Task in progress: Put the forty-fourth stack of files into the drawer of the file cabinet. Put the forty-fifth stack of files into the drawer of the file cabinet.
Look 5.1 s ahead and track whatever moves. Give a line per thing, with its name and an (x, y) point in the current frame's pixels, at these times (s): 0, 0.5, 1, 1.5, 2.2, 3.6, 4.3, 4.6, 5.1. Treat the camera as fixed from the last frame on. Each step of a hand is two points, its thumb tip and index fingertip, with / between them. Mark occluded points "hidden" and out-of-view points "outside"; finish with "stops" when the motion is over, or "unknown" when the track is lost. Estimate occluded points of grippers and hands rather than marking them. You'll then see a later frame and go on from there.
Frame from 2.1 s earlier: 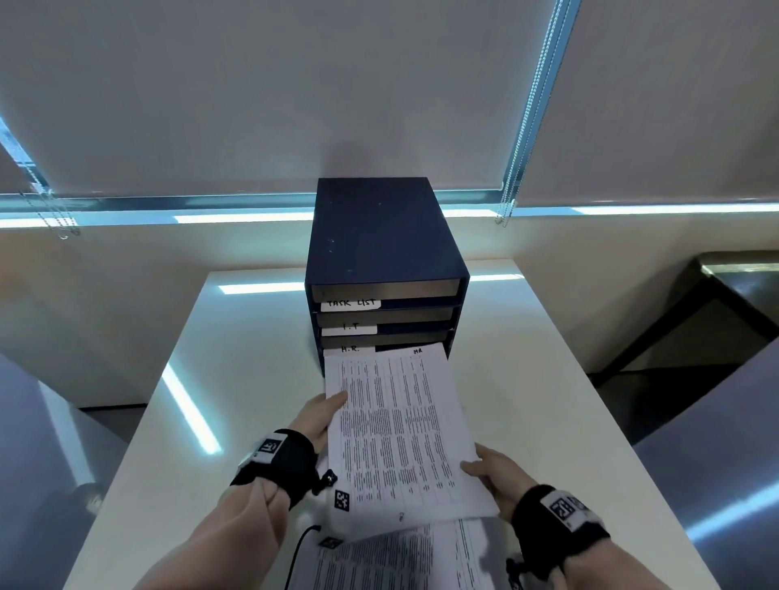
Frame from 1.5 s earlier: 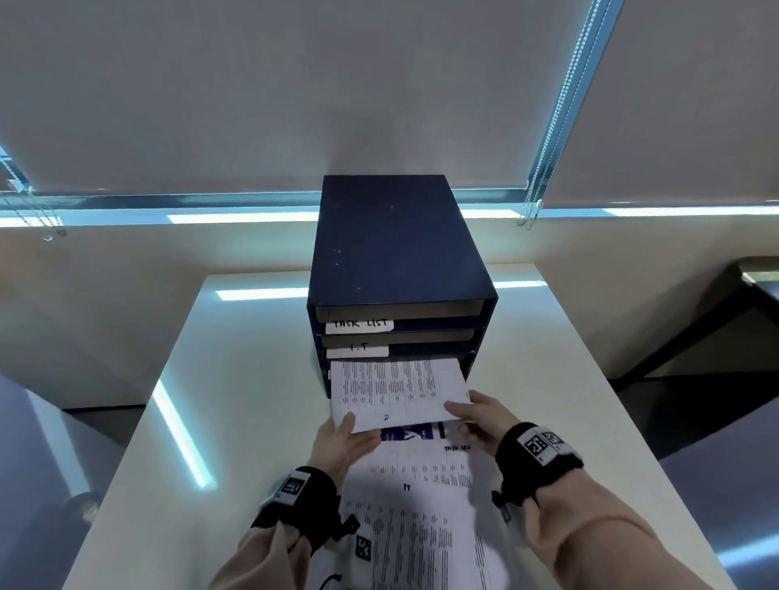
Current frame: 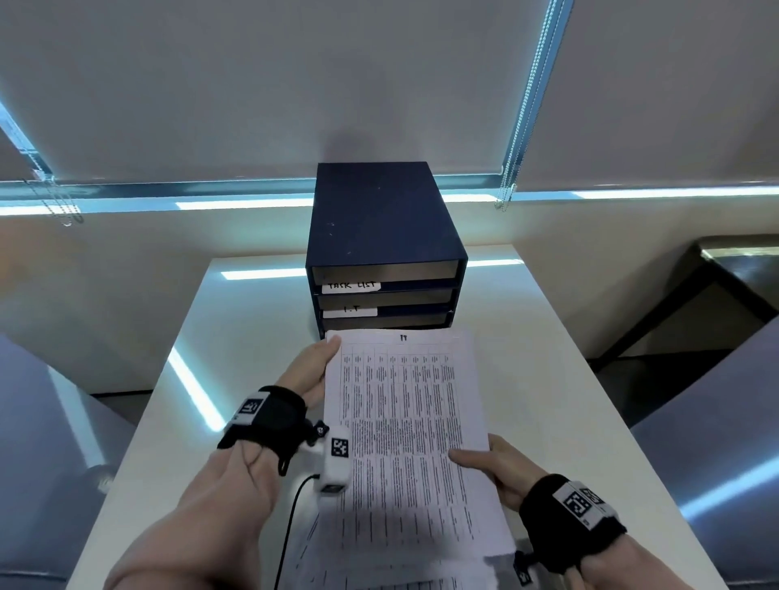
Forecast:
printed paper stack marked IT: (408, 440) (407, 425) (390, 348) (381, 312) hidden hidden hidden hidden hidden
printed paper stack marked Task List: (414, 578) (414, 578) (414, 578) (414, 578) (410, 460) (398, 391) (371, 266) hidden hidden
printed paper stack marked Admin: hidden hidden hidden hidden hidden (394, 454) (394, 454) (394, 454) (400, 485)
left hand: (340, 339)/(361, 343) (338, 337)/(354, 342) (346, 343)/(354, 349) (348, 322)/(349, 331) (366, 418)/(367, 398) (331, 304)/(345, 306) (334, 313)/(343, 312) (348, 273)/(350, 259) (353, 426)/(356, 408)
right hand: (446, 461)/(439, 447) (457, 442)/(449, 426) (442, 351)/(439, 340) (427, 325)/(430, 321) (460, 439)/(450, 433) (449, 409)/(453, 390) (425, 299)/(427, 300) (414, 279)/(414, 263) (451, 442)/(447, 436)

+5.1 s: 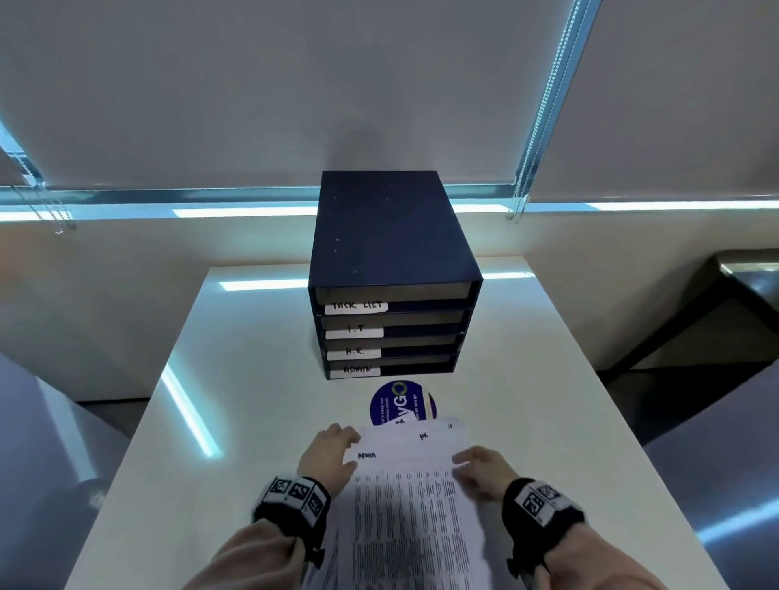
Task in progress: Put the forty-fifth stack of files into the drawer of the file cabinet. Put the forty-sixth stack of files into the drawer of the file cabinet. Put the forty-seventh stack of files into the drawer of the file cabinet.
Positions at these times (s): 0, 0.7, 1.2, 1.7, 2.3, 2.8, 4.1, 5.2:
printed paper stack marked Admin: (408, 529) (420, 482) (423, 491) (407, 456) (391, 378) hidden hidden hidden
printed paper stack marked HR: hidden hidden hidden (415, 543) (415, 543) (415, 543) (409, 445) (397, 381)
left hand: (356, 457)/(360, 436) (350, 353)/(368, 351) (337, 360)/(359, 359) (350, 442)/(353, 444) (352, 404)/(358, 408) (357, 390)/(363, 390) (340, 357)/(354, 332) (349, 387)/(352, 388)
right hand: (462, 475)/(457, 468) (460, 470)/(451, 450) (466, 471)/(456, 446) (458, 471)/(450, 452) (438, 400)/(447, 394) (422, 381)/(413, 375) (478, 472)/(464, 449) (435, 373)/(440, 358)

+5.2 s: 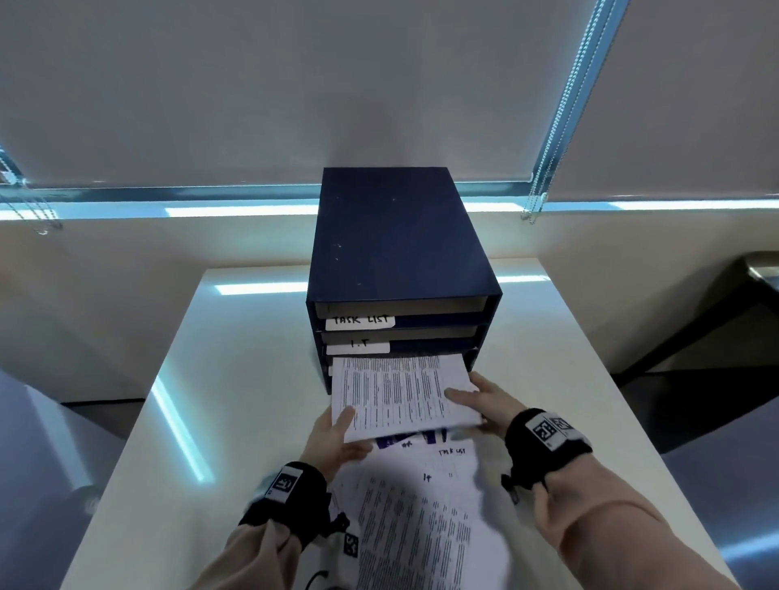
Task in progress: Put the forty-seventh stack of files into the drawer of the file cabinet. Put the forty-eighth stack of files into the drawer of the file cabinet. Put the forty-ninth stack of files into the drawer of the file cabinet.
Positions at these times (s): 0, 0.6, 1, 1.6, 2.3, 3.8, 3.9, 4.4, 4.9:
printed paper stack marked IT: (411, 538) (411, 538) (419, 584) (423, 502) (421, 448) hidden hidden hidden hidden
printed paper stack marked Task List: (453, 456) (453, 456) (453, 456) (453, 456) (453, 456) (425, 574) (426, 577) (418, 582) (409, 522)
left hand: (351, 408)/(355, 408) (355, 414)/(363, 415) (392, 489)/(378, 480) (336, 381)/(360, 379) (352, 412)/(356, 409) (352, 483)/(356, 469) (356, 482)/(356, 483) (355, 476)/(353, 455) (332, 387)/(352, 391)
right hand: (447, 394)/(451, 376) (433, 398)/(424, 397) (475, 518)/(470, 498) (489, 511)/(473, 478) (491, 469)/(476, 446) (478, 523)/(473, 503) (484, 527)/(480, 505) (489, 532)/(486, 506) (463, 524)/(448, 506)

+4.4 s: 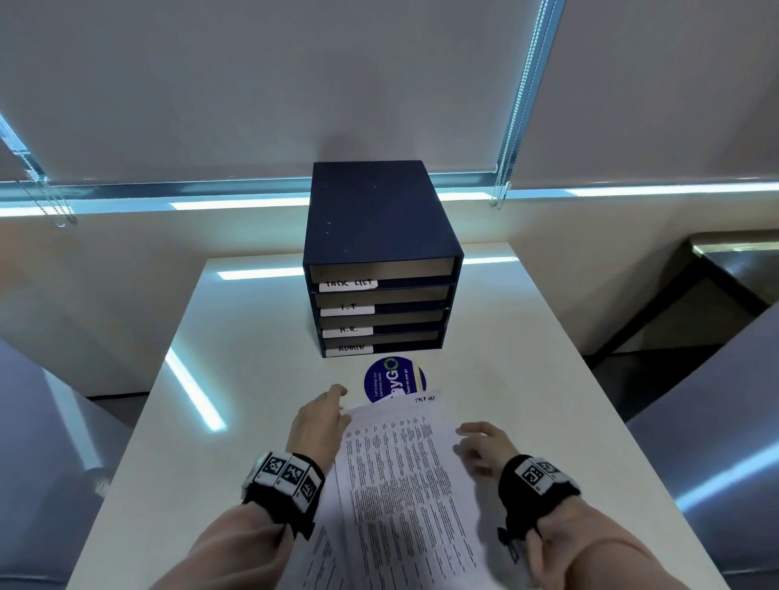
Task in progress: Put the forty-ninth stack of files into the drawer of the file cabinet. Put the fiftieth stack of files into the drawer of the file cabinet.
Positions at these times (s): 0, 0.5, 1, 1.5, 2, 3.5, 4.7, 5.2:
printed paper stack marked Task List: (402, 493) (390, 432) (396, 435) (394, 417) (390, 416) (388, 288) hidden hidden
printed paper stack marked Admin: hidden (417, 550) (417, 550) (417, 550) (417, 550) (417, 550) (410, 472) (406, 447)
left hand: (347, 408)/(345, 393) (326, 327)/(342, 331) (321, 347)/(337, 347) (333, 406)/(337, 410) (335, 411)/(332, 412) (344, 294)/(349, 291) (369, 391)/(368, 397) (327, 363)/(343, 363)
right hand: (460, 455)/(459, 438) (434, 433)/(424, 426) (439, 441)/(429, 427) (443, 429)/(446, 413) (446, 433)/(440, 412) (436, 298)/(440, 296) (447, 453)/(450, 439) (454, 451)/(442, 437)

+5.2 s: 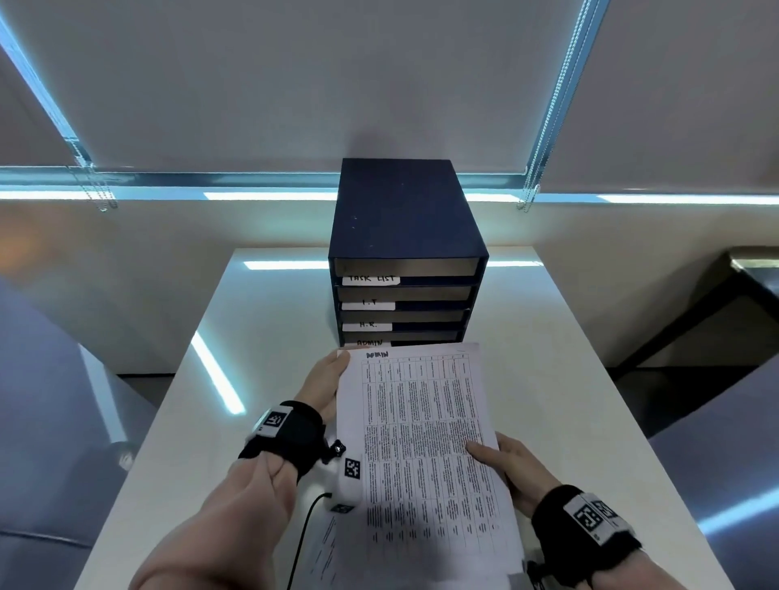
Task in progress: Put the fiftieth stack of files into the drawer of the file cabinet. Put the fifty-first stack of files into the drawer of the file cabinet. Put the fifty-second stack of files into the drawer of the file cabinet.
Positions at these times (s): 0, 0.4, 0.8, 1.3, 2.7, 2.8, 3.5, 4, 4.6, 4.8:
printed paper stack marked Admin: (420, 444) (409, 430) (408, 366) hidden hidden hidden hidden hidden hidden hidden
printed paper stack marked HR: hidden (407, 474) (407, 474) (407, 474) (420, 450) (419, 451) (406, 375) (400, 333) hidden hidden
left hand: (346, 355)/(362, 356) (355, 381)/(355, 385) (368, 380)/(369, 383) (361, 341)/(370, 334) (353, 365)/(358, 361) (353, 364)/(358, 360) (368, 394)/(376, 396) (361, 339)/(362, 334) (378, 420)/(380, 408) (391, 396)/(392, 403)
right hand: (468, 451)/(457, 437) (460, 448)/(472, 433) (452, 368)/(458, 357) (429, 349)/(426, 338) (468, 436)/(461, 433) (467, 439)/(458, 432) (451, 362)/(463, 357) (441, 340)/(439, 333) (469, 418)/(460, 418) (465, 456)/(470, 443)

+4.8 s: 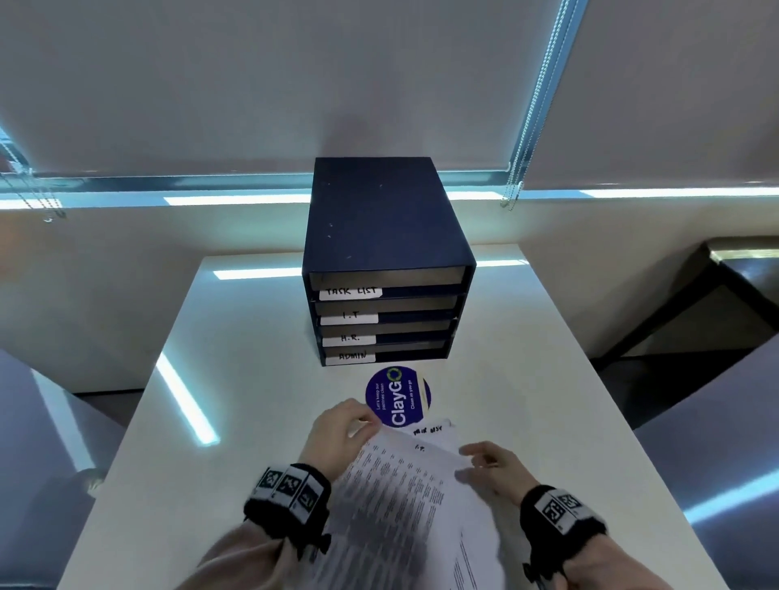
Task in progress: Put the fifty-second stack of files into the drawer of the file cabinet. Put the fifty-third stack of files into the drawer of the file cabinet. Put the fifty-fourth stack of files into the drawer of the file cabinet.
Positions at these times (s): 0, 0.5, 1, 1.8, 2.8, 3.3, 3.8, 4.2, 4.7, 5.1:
printed paper stack marked IT: (392, 517) (401, 445) (397, 429) (384, 330) hidden hidden hidden hidden hidden hidden
printed paper stack marked Task List: (436, 434) (436, 434) (436, 434) (436, 434) (395, 506) (399, 464) (409, 426) (407, 328) (398, 312) (390, 295)
printed paper stack marked Admin: hidden hidden hidden hidden hidden hidden (413, 560) (413, 560) (411, 533) (401, 502)
left hand: (377, 421)/(378, 428) (323, 353)/(335, 350) (350, 362)/(341, 363) (337, 342)/(339, 345) (353, 424)/(351, 426) (324, 377)/(333, 372) (311, 403)/(331, 425) (379, 520)/(349, 492) (367, 501)/(351, 490) (354, 466)/(349, 456)
right hand: (458, 479)/(462, 462) (450, 462)/(438, 441) (464, 452)/(454, 447) (425, 326)/(426, 333) (458, 418)/(462, 393) (452, 496)/(444, 488) (480, 445)/(469, 435) (472, 341)/(460, 335) (451, 330)/(453, 333) (440, 309)/(440, 311)

